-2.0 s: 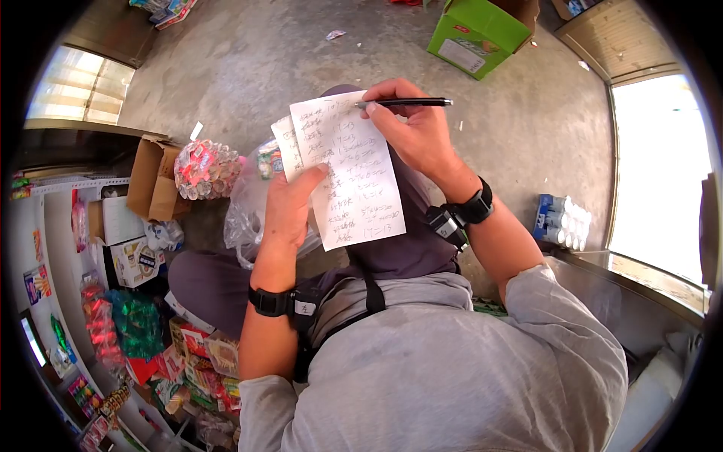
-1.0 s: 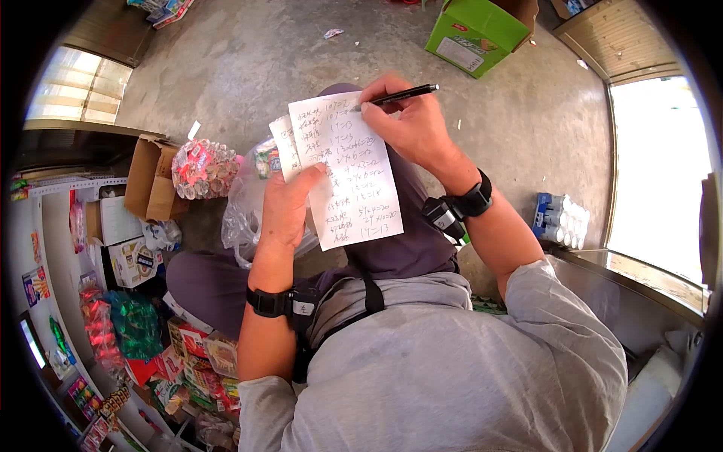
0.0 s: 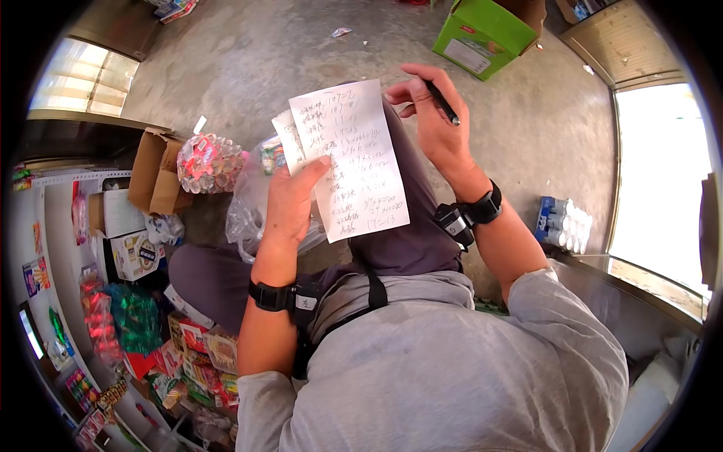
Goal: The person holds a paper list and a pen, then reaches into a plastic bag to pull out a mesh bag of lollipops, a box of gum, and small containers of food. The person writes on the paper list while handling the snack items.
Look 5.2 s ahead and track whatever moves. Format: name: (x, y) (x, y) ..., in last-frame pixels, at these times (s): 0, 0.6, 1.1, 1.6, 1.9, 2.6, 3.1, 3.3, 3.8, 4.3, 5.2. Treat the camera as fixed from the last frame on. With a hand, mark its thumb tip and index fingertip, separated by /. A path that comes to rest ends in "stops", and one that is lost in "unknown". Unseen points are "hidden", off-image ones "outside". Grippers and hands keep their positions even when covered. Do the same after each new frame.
handwritten paper list sheets: (346, 159) (313, 141) (302, 142) (305, 142) (305, 143) (335, 80) (297, 54) (309, 52) (346, 50) (316, 57) (279, 65)
black pen: (441, 101) (382, 101) (356, 108) (362, 111) (361, 111) (403, 59) (366, 6) (361, 8) outside (349, 9) (302, 25)
clear plastic bag: (255, 201) (255, 201) (255, 201) (255, 201) (255, 201) (255, 201) (289, 183) (279, 173) (282, 174) (278, 174) (271, 183)
small red and green snack box: hidden hidden hidden hidden hidden (279, 158) (279, 158) (279, 158) (287, 163) (303, 173) (209, 235)
left hand: (325, 160)/(329, 145) (295, 147)/(296, 129) (295, 166)/(290, 149) (301, 165)/(296, 152) (299, 166)/(296, 153) (260, 214)/(270, 216) (295, 209)/(289, 203) (280, 182)/(270, 183) (269, 172)/(265, 179) (292, 187)/(293, 195) (204, 238)/(213, 240)
right hand: (409, 83)/(406, 72) (334, 110)/(329, 97) (314, 120)/(310, 112) (321, 119)/(316, 111) (319, 123)/(314, 113) (354, 58)/(348, 50) (310, 10)/(303, 0) (318, 11)/(316, 5) (360, 2)/(356, 1) (327, 18)/(319, 17) (273, 37)/(284, 30)

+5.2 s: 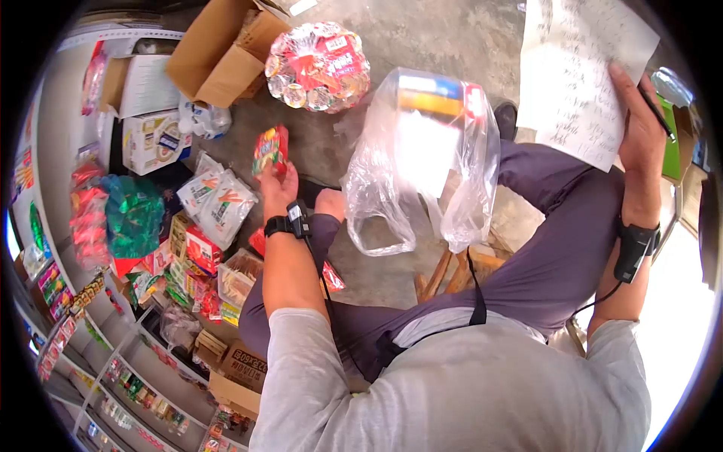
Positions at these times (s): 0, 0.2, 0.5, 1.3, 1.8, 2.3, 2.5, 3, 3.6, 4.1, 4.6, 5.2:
handwritten paper list sheets: (578, 77) (568, 69) (607, 105) (630, 112) (619, 132) (571, 87) (578, 78) (603, 115) (621, 123) (625, 109) (625, 113) (619, 139)
black pen: (654, 111) (655, 95) (676, 126) (683, 146) (683, 152) (654, 113) (658, 101) (679, 136) (680, 148) (679, 129) (680, 134) (677, 157)
clear plastic bag: (423, 158) (423, 158) (432, 163) (394, 139) (423, 168) (425, 158) (425, 158) (425, 158) (402, 135) (381, 124) (388, 125) (388, 165)
small red and green snack box: (271, 153) (291, 135) stops
red and green snack box: (474, 104) (474, 104) hidden hidden (424, 255) (263, 165) (270, 135) (285, 134) stops
yellow and blue gum box: (430, 96) (430, 96) (430, 96) (430, 96) (430, 96) (430, 96) (430, 96) (430, 96) (430, 96) (448, 95) (466, 95) (398, 261)
left hand: (267, 159)/(278, 164) (267, 152)/(278, 157) (423, 241)/(422, 231) (481, 112)/(477, 108) (396, 274)/(399, 263) (266, 184)/(274, 186) (273, 155)/(282, 159) (410, 266)/(403, 277) (448, 138)/(440, 129) (458, 94)/(453, 79) (475, 98)/(470, 76) (384, 254)/(390, 238)
right hand: (619, 67)/(612, 54) (619, 53)/(608, 36) (653, 80)/(642, 51) (665, 101)/(656, 80) (667, 107)/(652, 74) (623, 76)/(613, 56) (625, 74)/(612, 50) (653, 87)/(638, 54) (665, 106)/(653, 79) (665, 93)/(652, 70) (667, 98)/(655, 73) (663, 118)/(651, 84)

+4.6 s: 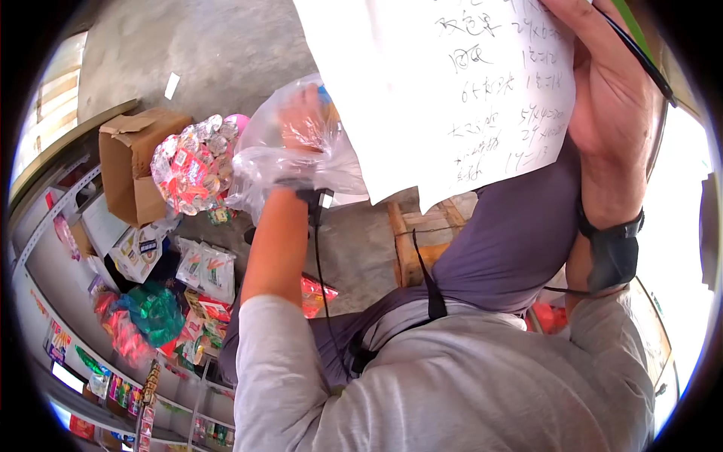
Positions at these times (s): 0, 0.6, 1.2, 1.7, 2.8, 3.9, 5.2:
handwritten paper list sheets: (452, 79) (368, 228) (301, 119) (251, 108) (288, 382) (278, 358) (351, 358)
black pen: (639, 59) (615, 190) (448, 66) (302, 17) (326, 388) (316, 353) (455, 418)
clear plastic bag: (299, 147) (311, 274) (360, 374) stops
yellow and blue gum box: (320, 111) (319, 307) (205, 240) (204, 212) (216, 322) stops
left hand: (328, 109)/(310, 91) (290, 319)/(298, 296) (187, 256)/(198, 246) (195, 238)/(207, 233) (282, 384)/(270, 365) (275, 366)/(265, 343) (340, 369)/(335, 353)
right hand: outside (448, 153)/(364, 14) (286, 64)/(291, 7) (222, 35)/(231, 11) (296, 406)/(272, 384) (282, 373)/(267, 348) (414, 424)/(403, 413)

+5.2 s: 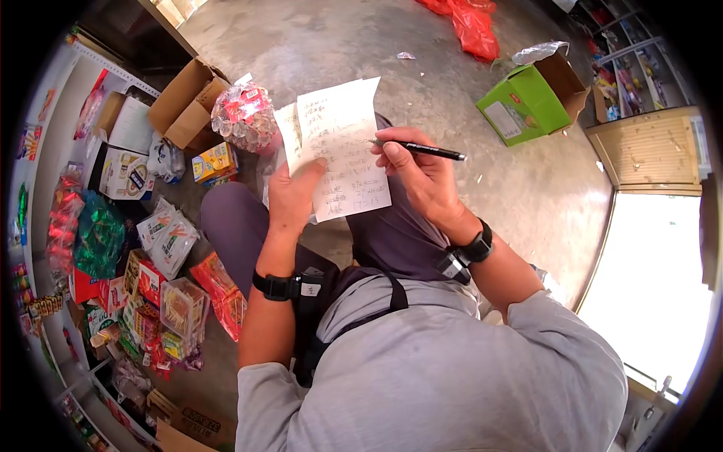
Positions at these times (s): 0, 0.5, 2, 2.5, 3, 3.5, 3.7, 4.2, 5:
handwritten paper list sheets: (338, 149) (336, 150) (304, 139) stops
black pen: (420, 149) (405, 147) (364, 106) (365, 109) stops
left hand: (322, 161)/(325, 150) (319, 162)/(321, 151) (294, 170)/(296, 158) (297, 167)/(297, 157) stops
right hand: (387, 149)/(379, 137) (379, 153)/(379, 144) (322, 106)/(317, 104) (325, 108)/(320, 106) stops

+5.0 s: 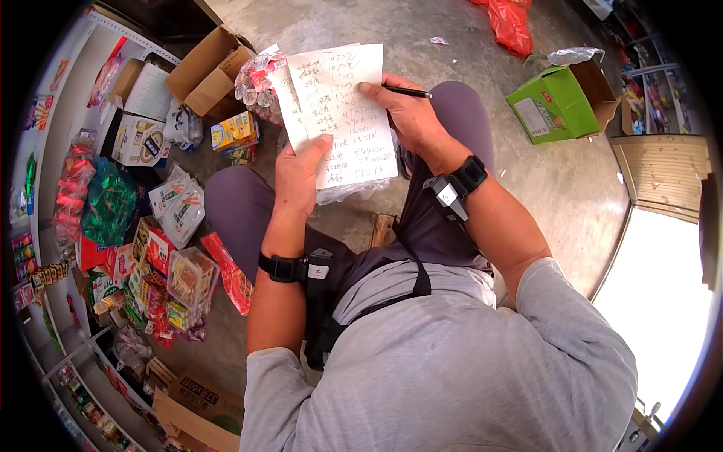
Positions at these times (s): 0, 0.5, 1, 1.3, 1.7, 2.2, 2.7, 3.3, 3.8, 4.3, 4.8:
handwritten paper list sheets: (338, 115) (335, 117) (331, 116) (323, 119) (264, 153) (236, 175) (234, 179) (188, 180) (203, 169) (279, 196) (420, 42)
black pen: (404, 90) (402, 92) (417, 91) (396, 95) hidden hidden hidden (370, 109) (472, 148) (343, 154) (486, 31)
left hand: (326, 137)/(328, 129) (323, 139)/(325, 129) (323, 142)/(325, 134) (308, 149)/(314, 140) (260, 186)/(266, 170) (235, 207)/(240, 192) (234, 208)/(237, 191) (197, 205)/(193, 185) (214, 201)/(211, 181) (273, 220)/(275, 200) (331, 194)/(332, 203)
right hand: (364, 86)/(356, 84) (361, 87)/(353, 86) (378, 76)/(364, 80) (363, 96)/(353, 97) (325, 124)/(317, 127) (314, 123)/(308, 133) (282, 118)/(274, 132) (312, 103)/(307, 105) (412, 130)/(393, 121) (292, 181)/(291, 152) (448, 16)/(442, 8)

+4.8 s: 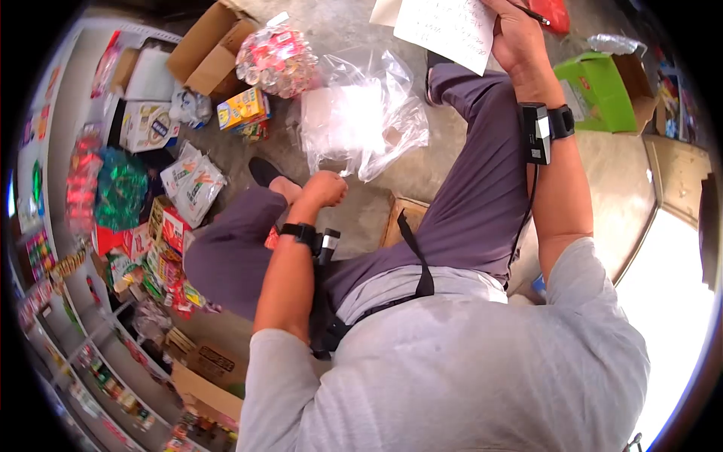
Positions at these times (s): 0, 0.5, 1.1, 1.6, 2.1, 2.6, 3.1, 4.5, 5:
handwritten paper list sheets: (443, 18) (466, 24) (458, 27) (471, 17) (471, 19) (458, 17) (468, 18) (512, 25) (529, 3)
black pen: (529, 12) (551, 6) (548, 18) (535, 3) (540, 6) (542, 9) hidden (552, 36) (556, 35)
clear plastic bag: (359, 118) (365, 92) (366, 89) (356, 96) (340, 137) (356, 173) (357, 148) (538, 138) (512, 120)
large white box with colorful front: (340, 118) (340, 118) (340, 118) (340, 118) (356, 153) (364, 179) (353, 172) (406, 137) (411, 148)
left hand: (343, 180)/(345, 189) (308, 75)/(307, 76) (341, 110)/(348, 114) (353, 89)/(351, 83) (346, 127)/(341, 120) (349, 166)/(356, 151) (336, 164)/(339, 147) (369, 132)/(350, 97) (366, 201)/(343, 149)
right hand: outside outside outside outside outside outside outside (535, 27)/(503, 7) (522, 24)/(518, 15)

